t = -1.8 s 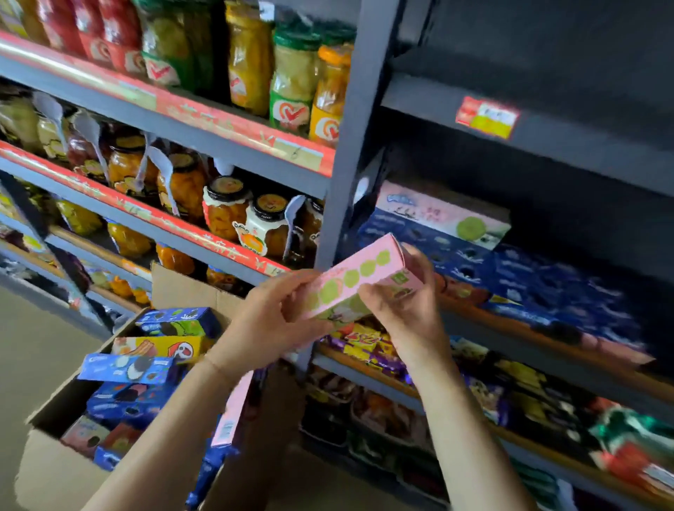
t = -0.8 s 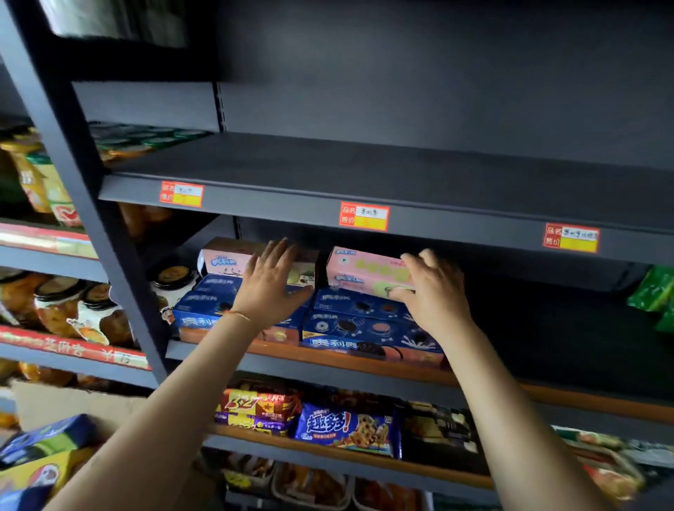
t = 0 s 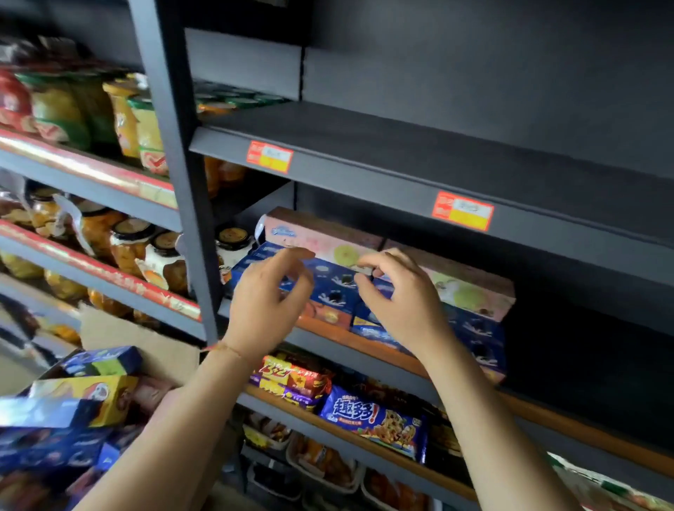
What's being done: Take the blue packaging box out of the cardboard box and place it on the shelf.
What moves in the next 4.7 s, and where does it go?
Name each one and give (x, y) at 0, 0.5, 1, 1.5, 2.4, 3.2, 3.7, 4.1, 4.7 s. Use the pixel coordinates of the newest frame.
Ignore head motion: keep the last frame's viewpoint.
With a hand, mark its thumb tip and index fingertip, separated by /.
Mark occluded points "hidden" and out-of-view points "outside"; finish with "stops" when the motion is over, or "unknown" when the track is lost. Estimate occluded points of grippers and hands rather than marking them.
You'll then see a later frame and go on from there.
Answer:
blue and purple-pink Oreo box: (80, 433) (80, 433) (108, 416) (95, 377) (274, 260) (298, 252) (308, 252) stops
blue original Oreo box: (44, 412) (44, 412) (44, 412) (44, 412) (44, 412) (44, 412) (44, 412) (44, 412) (64, 411)
left hand: (308, 271)/(314, 255) (91, 454)/(92, 469) (140, 465)/(121, 480) (104, 384)/(128, 384) (244, 293)/(251, 282) (279, 309)/(287, 272) (112, 381)/(120, 382) (45, 443)/(52, 436) (34, 432)/(49, 434)
right hand: (359, 276)/(358, 263) (143, 448)/(146, 438) (135, 461)/(164, 448) (121, 400)/(146, 396) (287, 297)/(315, 253) (296, 259)/(311, 226) (152, 369)/(145, 372) (102, 431)/(108, 416) (52, 420)/(69, 406)

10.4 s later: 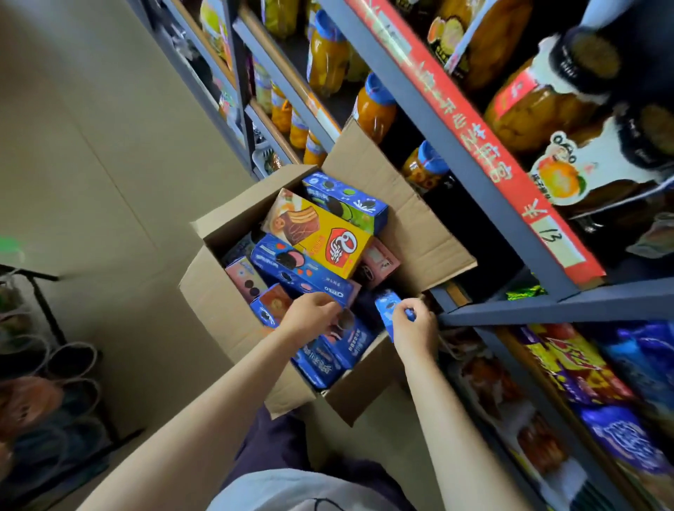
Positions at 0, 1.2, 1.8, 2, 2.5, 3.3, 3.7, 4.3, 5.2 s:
blue original Oreo box: (392, 313) outside outside outside outside outside stops
blue and pink Oreo box: (303, 271) (303, 271) (303, 271) (303, 271) (303, 271) (303, 271) (301, 273) (309, 270) outside
left hand: (334, 307)/(336, 318) outside outside outside outside (450, 307)/(443, 305) (286, 309)/(293, 308) (307, 276)/(305, 293) outside
right hand: (401, 307)/(395, 306) outside outside outside outside (512, 342)/(511, 353) (331, 307)/(342, 286) (343, 279)/(347, 280) outside

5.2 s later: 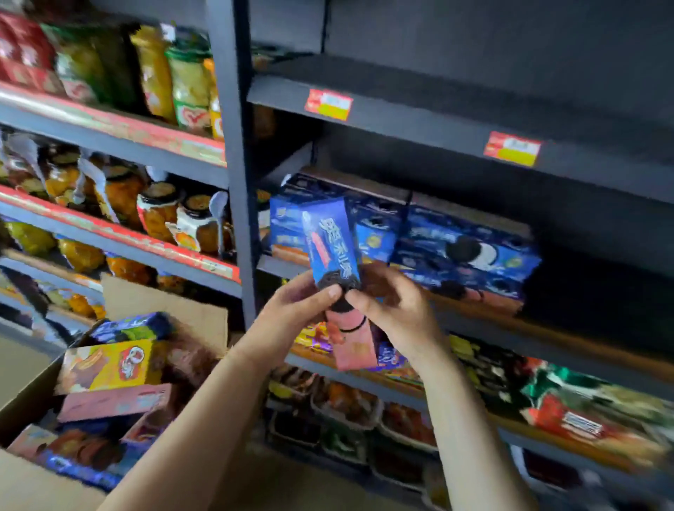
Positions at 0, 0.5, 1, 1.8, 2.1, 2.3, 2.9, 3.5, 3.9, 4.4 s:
blue and pink Oreo box: (340, 284) (477, 246) (453, 258) hidden hidden hidden hidden (475, 273) stops
blue and brown Oreo box: (84, 458) (84, 458) (84, 458) (84, 458) (89, 460) (87, 461) (66, 366) (237, 241) (346, 223) (368, 180)
left hand: (338, 292)/(348, 281) (383, 258)/(372, 212) (382, 256)/(374, 213) (82, 446)/(87, 451) (61, 476)/(58, 471) (52, 475)/(56, 468) (63, 356)/(74, 353) (216, 275)/(218, 235) (332, 240)/(342, 192) (344, 216)/(336, 186)
right hand: (347, 293)/(353, 270) (480, 264)/(498, 234) (452, 261)/(462, 226) (145, 433)/(144, 433) (94, 472)/(114, 444) (82, 470)/(110, 441) (71, 350)/(86, 353) (224, 252)/(243, 206) (377, 255)/(401, 212) (391, 198)/(413, 188)

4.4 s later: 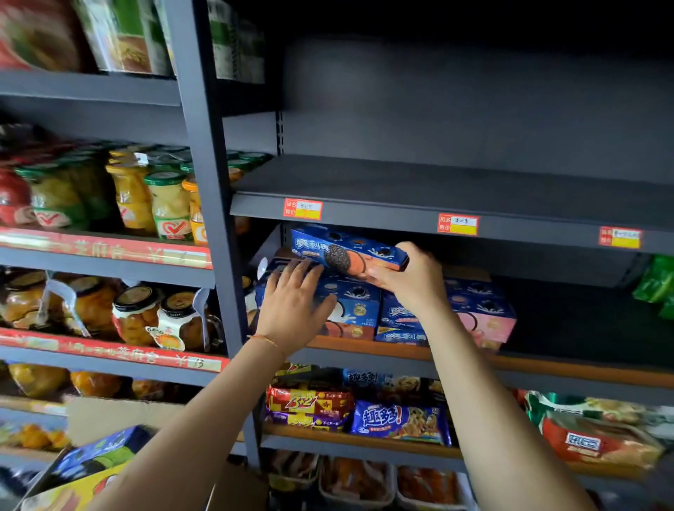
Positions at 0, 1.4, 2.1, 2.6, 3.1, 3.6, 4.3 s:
blue and brown Oreo box: (348, 256) (330, 250) (304, 246) stops
short blue Oreo cake box: hidden hidden hidden outside outside outside (165, 469)
left hand: (333, 293)/(319, 265) (318, 267)/(295, 237) (155, 498)/(157, 502) outside outside outside (143, 447)/(164, 460)
right hand: (371, 270)/(387, 258) (366, 257)/(377, 236) (194, 469)/(200, 473) outside outside outside (173, 503)/(191, 403)

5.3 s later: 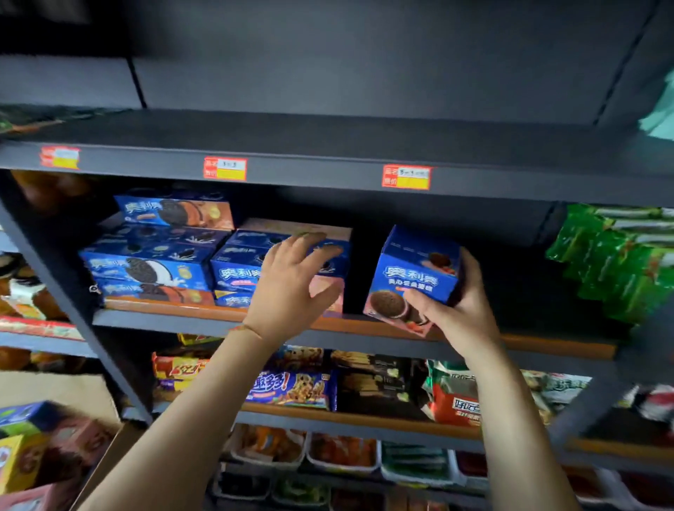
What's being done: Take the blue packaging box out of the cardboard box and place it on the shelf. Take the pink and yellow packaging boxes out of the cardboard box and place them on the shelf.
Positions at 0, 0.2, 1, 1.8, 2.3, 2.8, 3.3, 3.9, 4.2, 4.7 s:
short blue Oreo cake box: (413, 279) (394, 274) (377, 283) hidden hidden hidden hidden (396, 292) stops
blue and green Oreo box: (26, 418) (26, 418) (26, 418) (26, 418) (33, 419) (43, 419) (25, 402) (129, 307) (194, 257) (197, 220)
left hand: (341, 279)/(336, 249) (353, 293)/(338, 246) (341, 302)/(337, 243) outside outside outside outside (33, 294)/(73, 289) (111, 244)/(140, 260) (136, 261)/(137, 242)
right hand: (406, 298)/(438, 248) (395, 287)/(430, 231) (380, 303)/(406, 241) (24, 480)/(27, 482) outside/(31, 414) (21, 425)/(33, 407) outside/(2, 380) (71, 318)/(120, 299) (169, 272)/(210, 235) (178, 227)/(207, 207)

